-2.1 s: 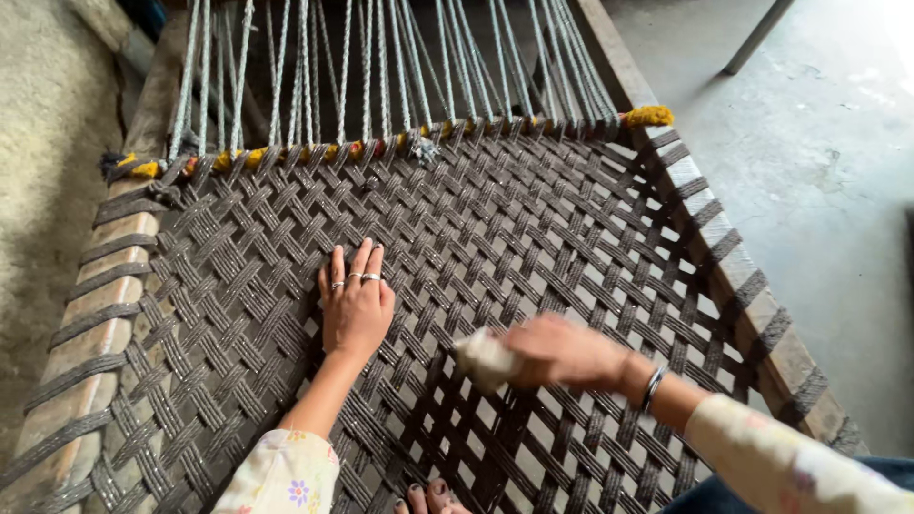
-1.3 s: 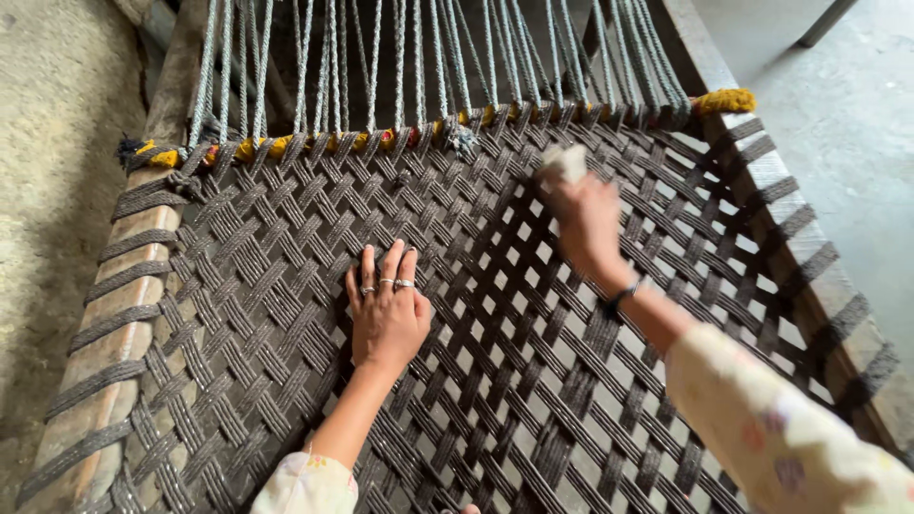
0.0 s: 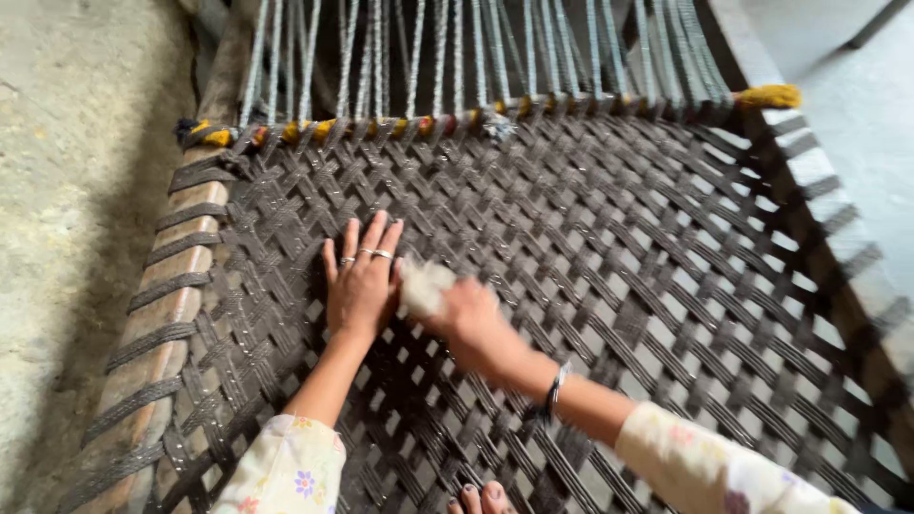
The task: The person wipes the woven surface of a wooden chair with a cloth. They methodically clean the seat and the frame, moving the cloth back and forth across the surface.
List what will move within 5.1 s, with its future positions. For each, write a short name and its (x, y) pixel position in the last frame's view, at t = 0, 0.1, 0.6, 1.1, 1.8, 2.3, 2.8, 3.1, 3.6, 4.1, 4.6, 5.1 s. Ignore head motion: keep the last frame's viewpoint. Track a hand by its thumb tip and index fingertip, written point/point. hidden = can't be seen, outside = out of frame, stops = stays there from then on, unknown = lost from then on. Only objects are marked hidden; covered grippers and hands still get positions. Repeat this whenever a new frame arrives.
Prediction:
crumpled beige cloth: (424, 288) (420, 352) (684, 156) (434, 184) (703, 192) (365, 206) (681, 175) (662, 207) (439, 159) (421, 174) (415, 384) (406, 185)
left hand: (388, 258)/(392, 217) (390, 261)/(388, 223) (390, 262)/(385, 229) (372, 249)/(368, 209) (374, 257)/(356, 231) (376, 262)/(354, 237) (379, 260)/(362, 236) (376, 264)/(357, 235) (370, 254)/(350, 226) (374, 252)/(355, 216) (363, 255)/(348, 223) (380, 254)/(360, 220)
right hand: (461, 305)/(435, 299) (462, 381)/(428, 382) (689, 180)/(678, 166) (449, 206)/(424, 197) (684, 227)/(676, 200) (391, 237)/(366, 225) (696, 195)/(688, 188) (675, 247)/(661, 224) (471, 186)/(444, 160) (439, 204)/(418, 203) (456, 410)/(432, 414) (433, 186)/(421, 183)

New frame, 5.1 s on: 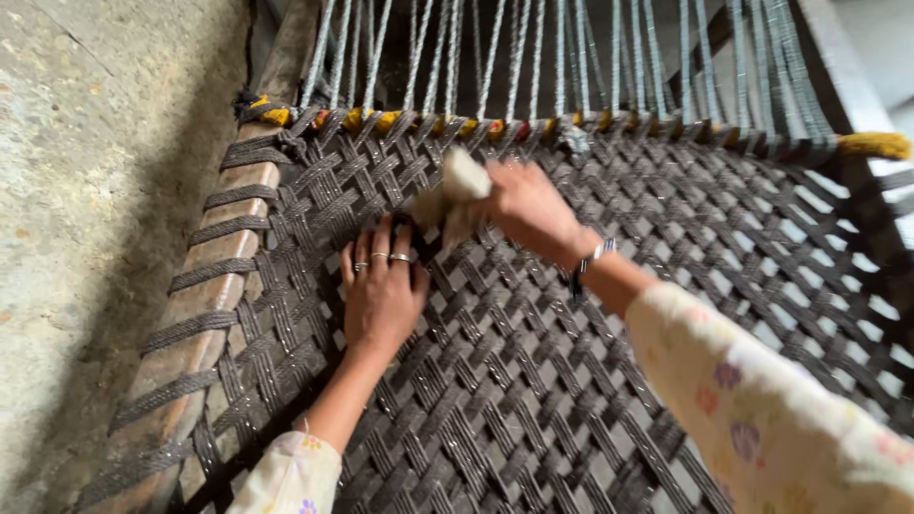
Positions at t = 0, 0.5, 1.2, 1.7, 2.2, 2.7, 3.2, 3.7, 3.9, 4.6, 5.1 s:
crumpled beige cloth: (454, 193) (445, 173) (460, 354) (524, 144) (566, 214) (664, 165) (671, 172) (696, 161) (691, 171) (666, 202) (673, 166)
right hand: (483, 197)/(470, 192) (472, 209)/(447, 197) (500, 362)/(472, 351) (540, 189)/(521, 174) (610, 254)/(585, 238) (671, 220)/(649, 189) (687, 221)/(662, 202) (697, 221)/(678, 195) (691, 221)/(672, 200) (674, 248)/(649, 233) (658, 213)/(653, 193)

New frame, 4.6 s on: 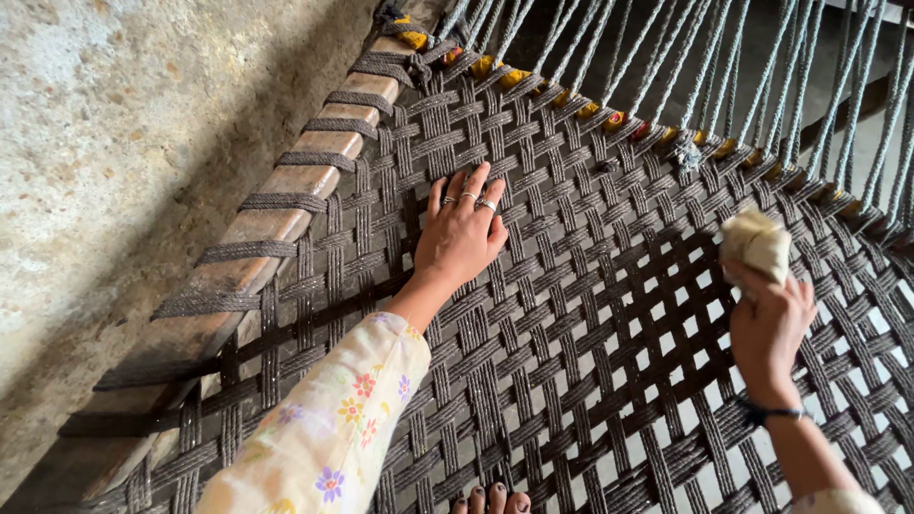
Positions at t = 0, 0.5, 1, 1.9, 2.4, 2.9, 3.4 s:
crumpled beige cloth: (756, 247) (784, 208) (585, 245) (615, 134) (522, 339) (595, 128) (537, 275)
left hand: (494, 219)/(495, 185) (493, 215)/(492, 180) (493, 220)/(494, 182) (498, 219)/(498, 172) (496, 227)/(507, 178) (498, 228)/(503, 173) (519, 243)/(516, 197)
right hand: (746, 294)/(726, 271) (749, 249)/(752, 228) (592, 296)/(571, 273) (615, 182)/(598, 155) (552, 382)/(526, 363) (601, 174)/(591, 136) (555, 315)/(529, 280)

